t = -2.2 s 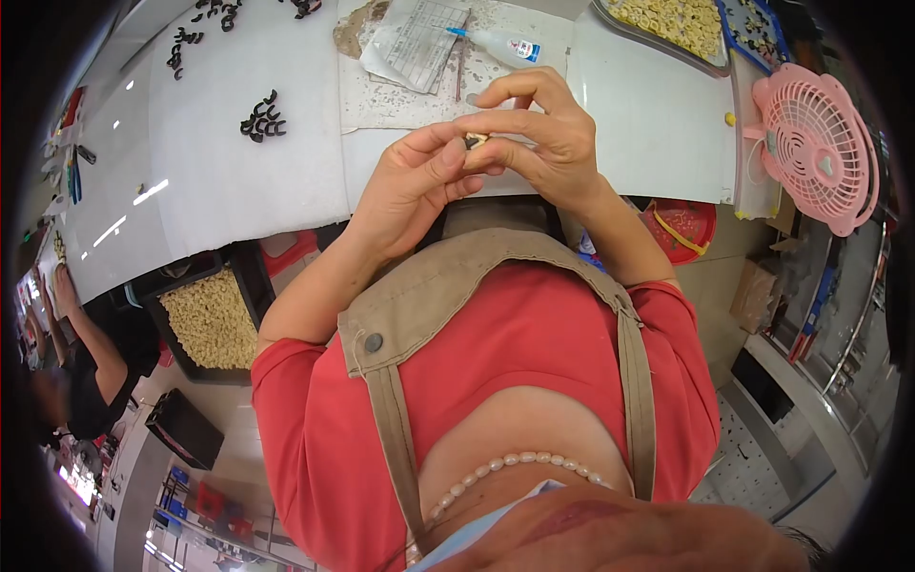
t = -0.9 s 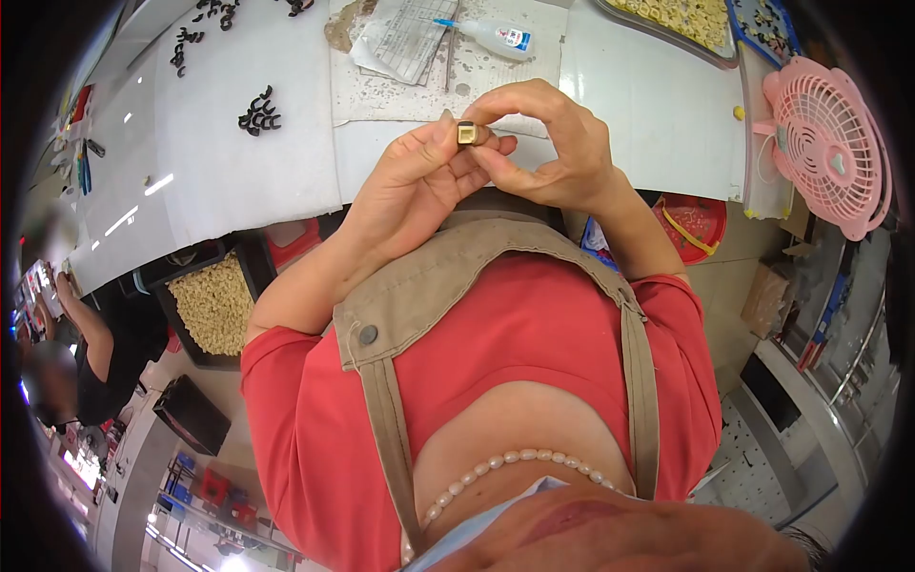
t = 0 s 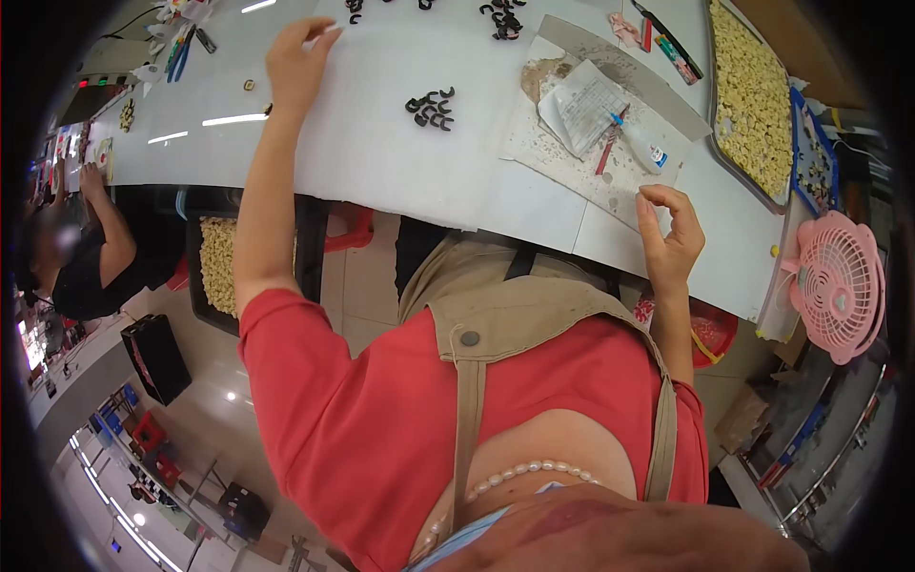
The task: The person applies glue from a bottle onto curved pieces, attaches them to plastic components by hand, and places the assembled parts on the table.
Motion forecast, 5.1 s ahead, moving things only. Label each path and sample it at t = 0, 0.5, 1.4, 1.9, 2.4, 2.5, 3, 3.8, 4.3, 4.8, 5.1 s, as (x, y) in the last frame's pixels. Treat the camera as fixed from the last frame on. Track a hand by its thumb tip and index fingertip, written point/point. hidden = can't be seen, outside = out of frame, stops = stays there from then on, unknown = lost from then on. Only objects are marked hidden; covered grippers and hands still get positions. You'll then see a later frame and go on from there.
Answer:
glue bottle with blue nozzle: (642, 146) (642, 146) (642, 146) (642, 146) (649, 156) (655, 169) (638, 195) (657, 266) (649, 265) (656, 268) (652, 274)
small bunch of black curved pieces: (353, 9) outside (389, 61) (385, 60) stops
black curved piece: hidden hidden hidden hidden (531, 152) (562, 170) (600, 200) (587, 229) stops
left hand: (336, 30)/(330, 21) (356, 21)/(354, 6) (367, 64)/(368, 50) (408, 45)/(421, 35) (516, 155)/(536, 135) (548, 171)/(566, 149) (600, 206)/(605, 189) (589, 239)/(587, 216) stops
right hand: (643, 202)/(651, 193) (670, 193)/(673, 186) (648, 197)/(652, 189) (681, 177)/(682, 167) (645, 172)/(652, 159) (651, 185)/(648, 167) (646, 218)/(644, 195) (653, 257)/(667, 258) (640, 256)/(655, 255) (651, 258)/(665, 259) (641, 264)/(657, 266)

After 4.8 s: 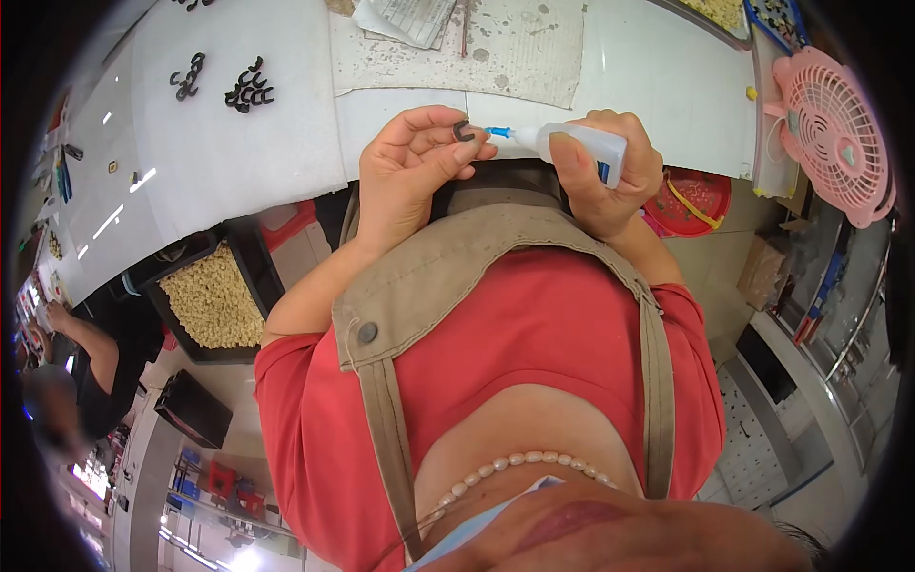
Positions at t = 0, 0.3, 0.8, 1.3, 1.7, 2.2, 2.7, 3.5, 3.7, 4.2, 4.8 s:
glue bottle with blue nozzle: (575, 147) (571, 158) (574, 64) (519, 3) stops
black curved piece: (462, 132) (461, 131) (456, 125) (418, 101) (449, 90) (457, 96) (460, 132) (530, 157) (517, 147) (467, 101) (375, 85)
cream plastic component: hidden hidden hidden hidden outside (473, 97) (470, 130) (535, 164) (523, 154) (467, 111) (387, 80)
left hand: (466, 145)/(458, 117) (466, 148)/(452, 116) (457, 139)/(449, 109) (416, 113)/(412, 83) (450, 106)/(446, 76) (445, 110)/(453, 83) (439, 137)/(469, 119) (535, 164)/(546, 138) (526, 156)/(540, 130) (436, 95)/(490, 107) (380, 104)/(382, 78)
right hand: (549, 139)/(575, 134) (538, 153)/(565, 148) (583, 50)/(587, 51) outside outside (484, 103)/(446, 66) (476, 141)/(459, 111) (557, 178)/(560, 148) (542, 172)/(539, 143) (496, 117)/(479, 66) (480, 106)/(477, 63)

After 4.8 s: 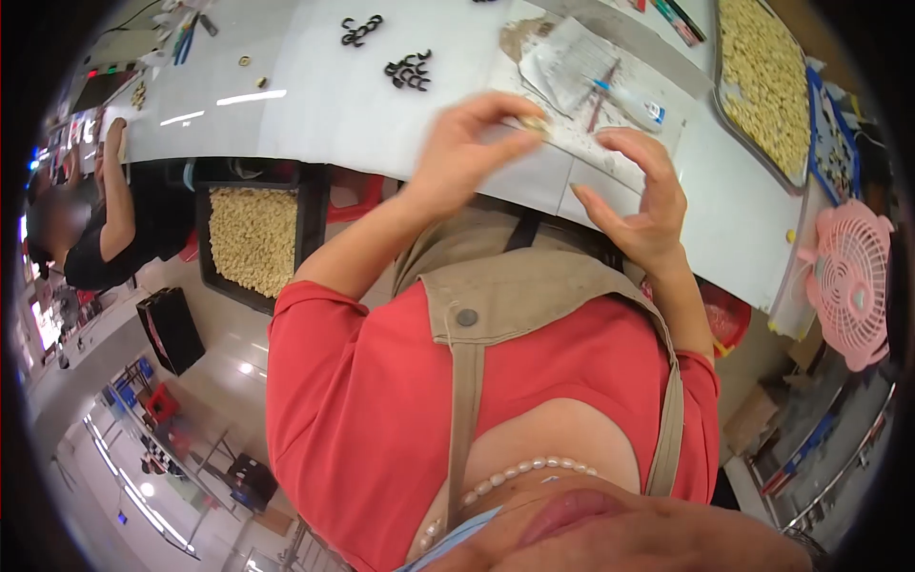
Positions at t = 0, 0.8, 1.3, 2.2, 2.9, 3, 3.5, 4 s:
glue bottle with blue nozzle: (635, 106) (635, 106) (631, 115) (640, 233) (635, 231) (637, 232) (632, 240) (656, 140)
black curved piece: (523, 123) (218, 70) stops
cream plastic component: (533, 124) (218, 70) stops
black curved piece: hidden hidden (545, 145) (559, 178) (562, 180) (563, 180) (563, 181) (556, 165)
left hand: (531, 139)/(538, 121) (342, 18)/(344, 0) (532, 145)/(542, 129) (562, 191)/(568, 164) (565, 192)/(570, 167) (564, 193)/(570, 168) (565, 197)/(570, 166) (556, 180)/(568, 153)
right hand: (596, 173)/(612, 142) (636, 153)/(638, 143) (635, 129)/(651, 106) (623, 219)/(646, 219) (619, 218)/(640, 219) (622, 220)/(643, 222) (615, 230)/(638, 233) (668, 142)/(665, 139)

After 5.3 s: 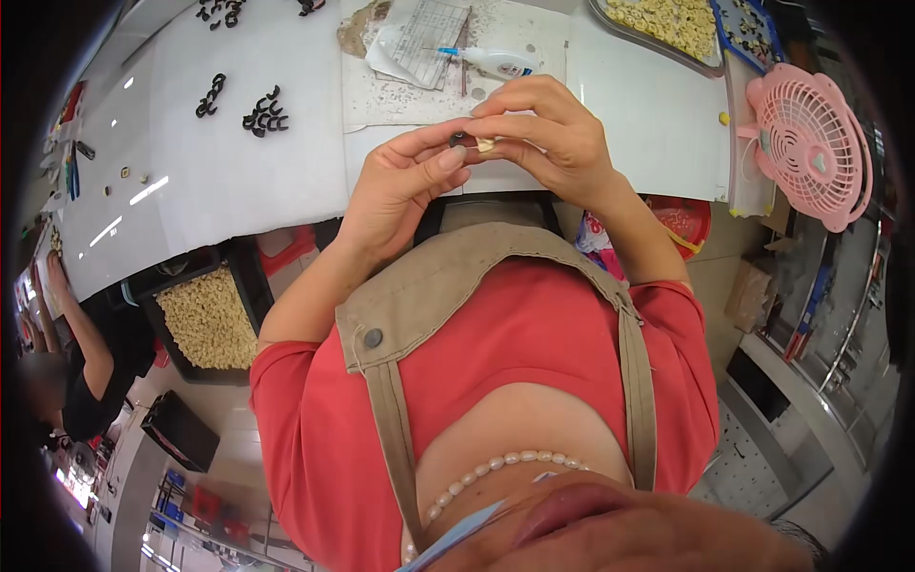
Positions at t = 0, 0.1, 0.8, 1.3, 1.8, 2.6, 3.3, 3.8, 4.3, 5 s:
glue bottle with blue nozzle: (497, 63) (497, 63) (497, 63) (497, 63) (497, 63) (497, 63) (497, 63) (519, 100) (531, 187) (535, 186)
black curved piece: (457, 140) (457, 140) (476, 167) (475, 156) (460, 139) (236, 159) (125, 199) stops
cream plastic component: (485, 144) (474, 143) (488, 166) (482, 159) (460, 146) (237, 162) (125, 199) stops
black curved piece: hidden hidden hidden hidden hidden hidden (173, 130) (409, 147) (436, 169) (443, 169)
left hand: (453, 151)/(466, 125) (447, 151)/(464, 127) (474, 181)/(487, 155) (495, 166)/(507, 148) (444, 139)/(487, 149) (142, 195)/(131, 190) (178, 132)/(174, 125) (409, 161)/(409, 133) (438, 183)/(436, 154) (444, 183)/(441, 154)
right hand: (493, 143)/(479, 123) (482, 143)/(467, 126) (507, 181)/(498, 153) (511, 168)/(513, 135) (489, 158)/(487, 133) (510, 94)/(524, 60) (543, 25)/(542, 8) (513, 115)/(522, 91) (510, 185)/(534, 172) (514, 182)/(537, 173)

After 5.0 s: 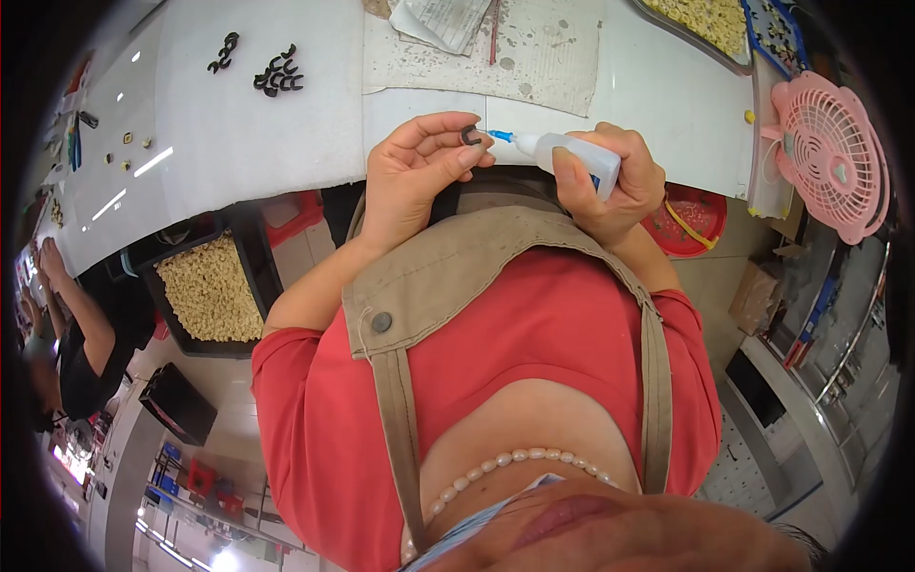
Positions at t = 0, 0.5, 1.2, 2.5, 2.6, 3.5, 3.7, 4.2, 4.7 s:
glue bottle with blue nozzle: (572, 159) (572, 172) (572, 35) (542, 15) stops
black curved piece: (470, 134) (467, 136) (456, 121) (477, 113) (477, 114) (493, 142) (504, 149) (504, 140) (499, 115)
cream plastic component: hidden hidden hidden (541, 106) (521, 112) (504, 138) (515, 149) (511, 144) (499, 124)
left hand: (471, 149)/(469, 119) (472, 152)/(468, 120) (455, 135)/(456, 103) (476, 130)/(482, 102) (472, 131)/(481, 102) (498, 142)/(528, 129) (514, 158)/(533, 135) (523, 139)/(539, 130) (502, 118)/(543, 132)
right hand: (549, 152)/(576, 144) (548, 167)/(575, 160) (580, 37)/(580, 37) (547, 122)/(539, 90) (530, 125)/(516, 91) (529, 153)/(523, 124) (540, 163)/(538, 139) (528, 162)/(538, 127) (545, 147)/(560, 92)

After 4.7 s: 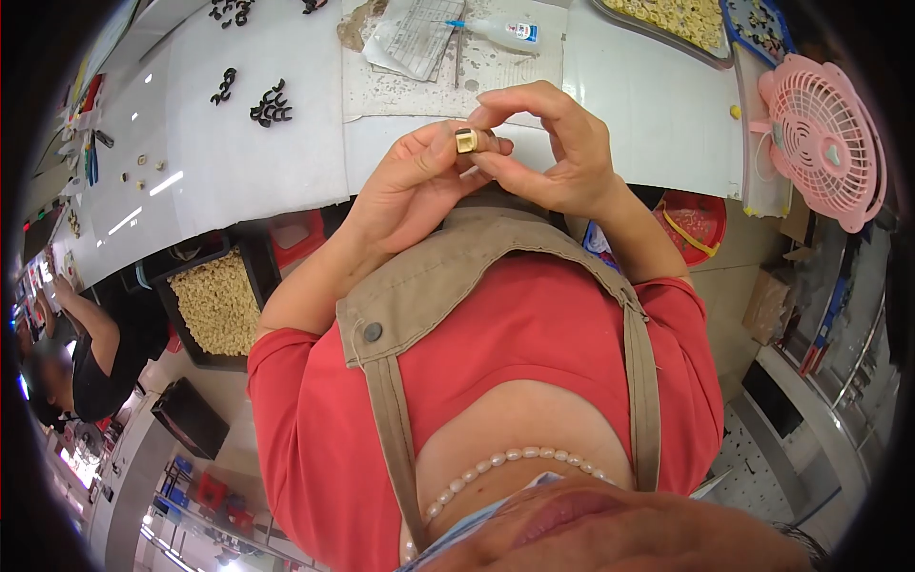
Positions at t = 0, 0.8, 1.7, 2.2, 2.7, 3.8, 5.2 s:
glue bottle with blue nozzle: (506, 33) (506, 33) (506, 33) (509, 50) (539, 103) (538, 171) (499, 45)
black curved piece: (465, 133) hidden (158, 166) stops
cream plastic component: (466, 142) hidden (158, 166) stops
black curved piece: hidden hidden (202, 110) (410, 126) (428, 130) (431, 153) (370, 122)
left hand: (440, 134)/(485, 143) (181, 146)/(169, 143) (199, 119)/(202, 112) (406, 138)/(416, 113) (419, 143)/(431, 121) (434, 165)/(437, 138) (363, 143)/(378, 101)
right hand: (488, 156)/(486, 102) (472, 97)/(479, 54) (510, 78)/(511, 64) (500, 65)/(515, 36) (517, 116)/(523, 95) (492, 171)/(519, 155) (496, 37)/(510, 29)

